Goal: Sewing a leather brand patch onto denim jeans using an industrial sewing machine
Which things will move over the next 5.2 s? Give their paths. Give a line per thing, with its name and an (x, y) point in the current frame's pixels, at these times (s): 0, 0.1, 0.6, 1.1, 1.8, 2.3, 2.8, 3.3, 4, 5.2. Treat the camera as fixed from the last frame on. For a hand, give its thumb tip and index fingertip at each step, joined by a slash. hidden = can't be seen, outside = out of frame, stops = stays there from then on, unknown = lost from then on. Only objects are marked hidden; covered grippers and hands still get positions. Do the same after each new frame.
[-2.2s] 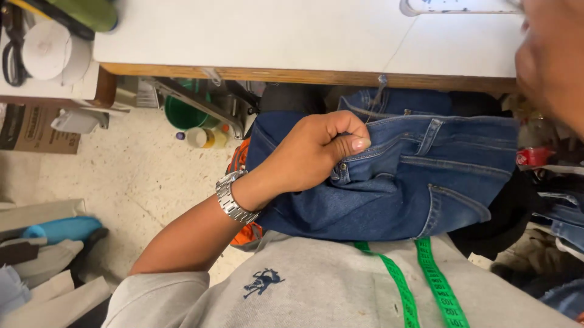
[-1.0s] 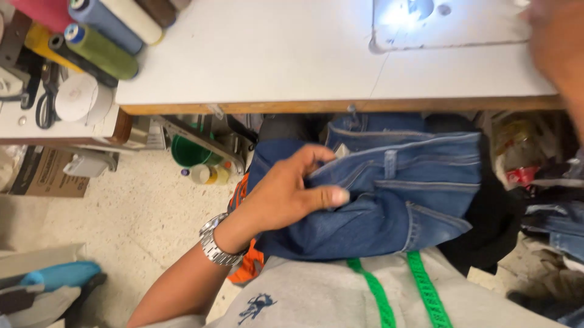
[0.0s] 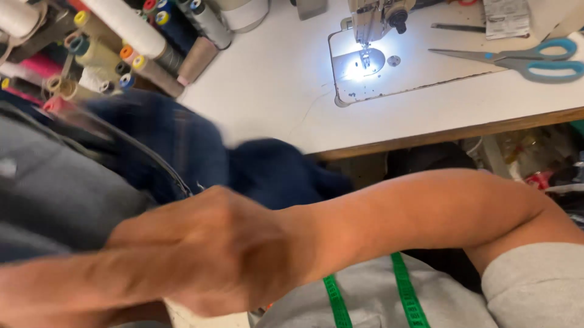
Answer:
blue denim jeans: (137, 159) (133, 105) (281, 119) (289, 79) (290, 97) (284, 93) (276, 87) (272, 90) (270, 94) (275, 83)
left hand: (222, 106)/(221, 98) (253, 51)/(253, 45) (350, 75)/(340, 58) (362, 72)/(356, 64) (344, 75)/(339, 85) (357, 81)/(357, 63) (354, 70)/(347, 71) (356, 85)/(345, 92) (358, 83)/(352, 85) (363, 84)/(363, 83)
right hand: (208, 247)/(183, 224) (253, 182)/(238, 149) (360, 141)/(348, 132) (359, 109)/(355, 109) (366, 110)/(360, 110) (369, 105)/(362, 104) (367, 102)/(359, 101) (380, 109)/(364, 103) (373, 109)/(364, 105) (365, 100)/(365, 101)

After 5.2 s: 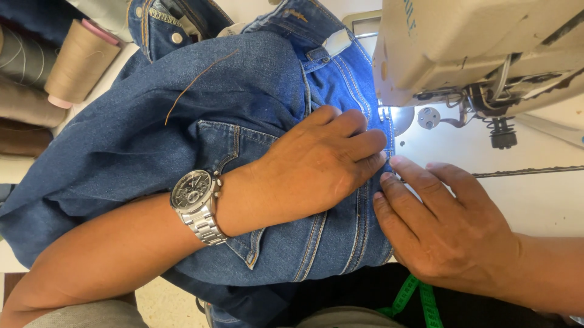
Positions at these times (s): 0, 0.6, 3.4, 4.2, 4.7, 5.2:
blue denim jeans: (219, 150) (214, 137) (212, 153) (206, 146) (209, 141) (203, 150)
scissors with blue and gray handles: (558, 131) (558, 131) (558, 131) (558, 131) (558, 131) (570, 158)
left hand: (378, 165)/(376, 157) (359, 135)/(372, 130) (367, 165)/(356, 127) (361, 155)/(354, 111) (359, 160)/(355, 111) (334, 118)/(341, 108)
right hand: (384, 210)/(380, 198) (398, 190)/(375, 159) unknown

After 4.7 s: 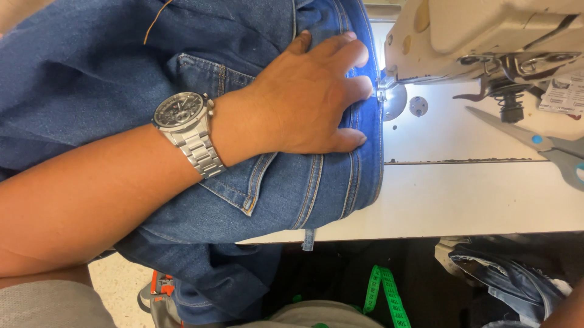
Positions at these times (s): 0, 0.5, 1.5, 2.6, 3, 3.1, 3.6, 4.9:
blue denim jeans: (201, 109) (191, 119) (191, 134) (190, 149) (192, 146) (190, 150) (198, 153) (234, 162)
scissors with blue and gray handles: (546, 144) (541, 150) (553, 186) (562, 215) (545, 192) (545, 199) (543, 145) (543, 145)
left hand: (359, 143)/(358, 96) (337, 100)/(344, 91) (342, 87)/(339, 82) (385, 97)/(372, 92) (377, 99)/(379, 95) (381, 101)/(379, 93) (364, 128)/(350, 110) (344, 79)/(355, 66)

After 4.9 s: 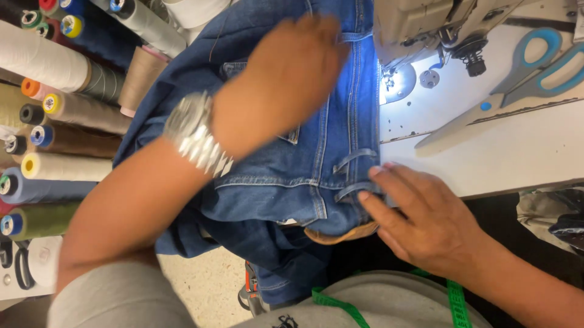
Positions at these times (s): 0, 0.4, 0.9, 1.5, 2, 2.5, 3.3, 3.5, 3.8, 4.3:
blue denim jeans: (255, 155) (256, 121) (250, 113) (239, 124) (245, 132) (244, 133) (244, 132) (244, 132) (243, 129) (248, 123)
left hand: (329, 77)/(337, 64) (364, 115)/(374, 78) (369, 84)/(367, 48) (358, 120)/(355, 106) (398, 176)/(390, 149) (348, 111)/(349, 111) (357, 112)/(356, 115) (348, 118)/(348, 125) (356, 117)/(349, 121) (376, 111)/(367, 112)
right hand: (383, 213)/(364, 196) (389, 171)/(382, 164) (417, 137)/(409, 120) (410, 100)/(391, 97) (399, 100)/(394, 101) (395, 106)/(393, 104) (408, 109)/(394, 108) (405, 102)/(391, 106) (411, 106)/(392, 106) (417, 109)/(393, 104)

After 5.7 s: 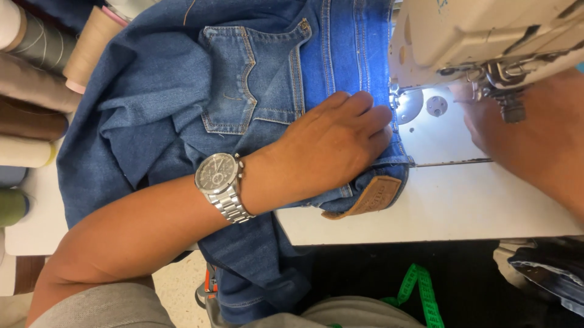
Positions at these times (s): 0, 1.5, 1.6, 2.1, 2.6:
blue denim jeans: (224, 132) (226, 115) (225, 116) (224, 116) (223, 111)
left hand: (378, 136)/(368, 141) (373, 141)/(387, 118) stops
right hand: (450, 100)/(459, 99) (410, 148)/(398, 138) stops

